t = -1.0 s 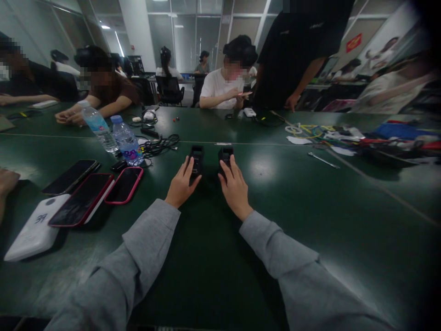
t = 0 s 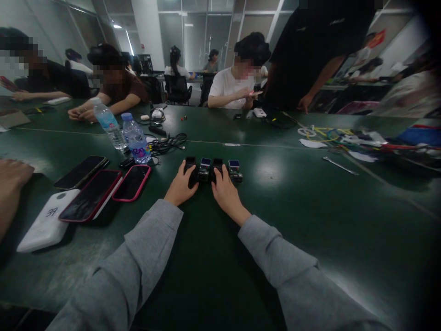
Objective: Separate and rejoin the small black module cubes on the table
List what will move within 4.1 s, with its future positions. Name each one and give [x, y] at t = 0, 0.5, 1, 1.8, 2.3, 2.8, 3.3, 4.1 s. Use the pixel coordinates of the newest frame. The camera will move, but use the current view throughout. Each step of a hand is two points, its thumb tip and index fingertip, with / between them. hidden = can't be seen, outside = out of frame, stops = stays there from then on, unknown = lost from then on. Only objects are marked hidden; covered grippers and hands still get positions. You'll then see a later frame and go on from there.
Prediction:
right hand: [214, 183]/[215, 169] [213, 184]/[213, 169] [213, 184]/[212, 169] [211, 184]/[211, 168] [241, 176]/[240, 166] [228, 180]/[229, 167] [229, 180]/[229, 166] [225, 185]/[229, 166]

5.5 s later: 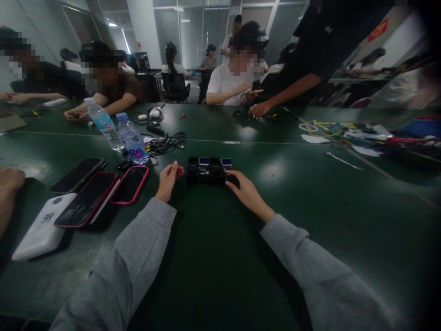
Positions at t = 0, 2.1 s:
left hand: [177, 163]/[180, 170] [187, 171]/[174, 178]

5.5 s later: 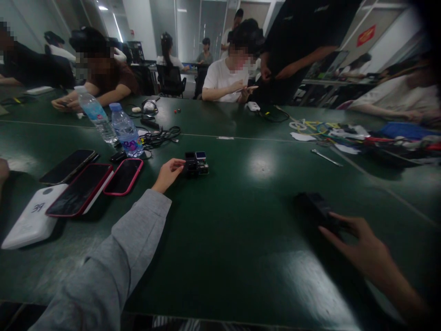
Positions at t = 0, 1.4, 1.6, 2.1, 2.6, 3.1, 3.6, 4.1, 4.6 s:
left hand: [183, 168]/[184, 163] [188, 168]/[188, 160] [188, 167]/[188, 161] [188, 168]/[188, 161] [189, 167]/[189, 160] [190, 169]/[189, 161] [193, 175]/[190, 162] [192, 171]/[191, 163] [191, 170]/[190, 163]

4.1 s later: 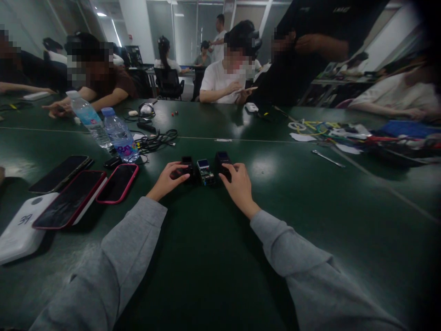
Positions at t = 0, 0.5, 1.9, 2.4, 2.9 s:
small circuit module with screen: [205, 172] [205, 172] [275, 199] hidden hidden
right hand: [223, 175]/[225, 165] [227, 173]/[225, 164] [274, 208]/[277, 189] unknown

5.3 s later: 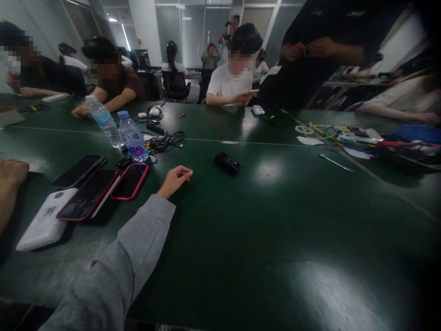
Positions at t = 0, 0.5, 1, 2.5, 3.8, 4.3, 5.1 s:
black module cover shell: hidden hidden hidden [199, 169] [199, 168] [198, 163] [184, 168]
left hand: [192, 173]/[191, 173] [192, 173]/[191, 173] [193, 174]/[192, 174] [197, 182]/[198, 176] [200, 183]/[197, 178] [199, 179]/[196, 174] [184, 178]/[183, 173]

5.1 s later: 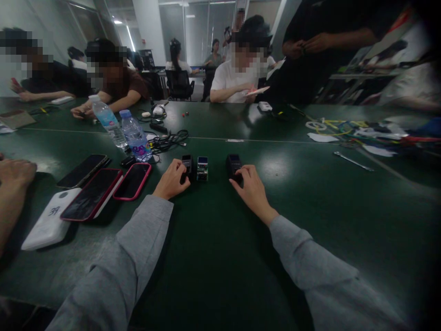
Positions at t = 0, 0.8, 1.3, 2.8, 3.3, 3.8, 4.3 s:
black module cover shell: [234, 167] [234, 167] [235, 168] [213, 169] stops
left hand: [187, 178]/[186, 173] [199, 184]/[195, 167] [198, 183]/[197, 162] [198, 182]/[200, 165] stops
right hand: [233, 180]/[236, 173] [234, 180]/[237, 174] [234, 180]/[237, 172] [212, 184]/[214, 166] stops

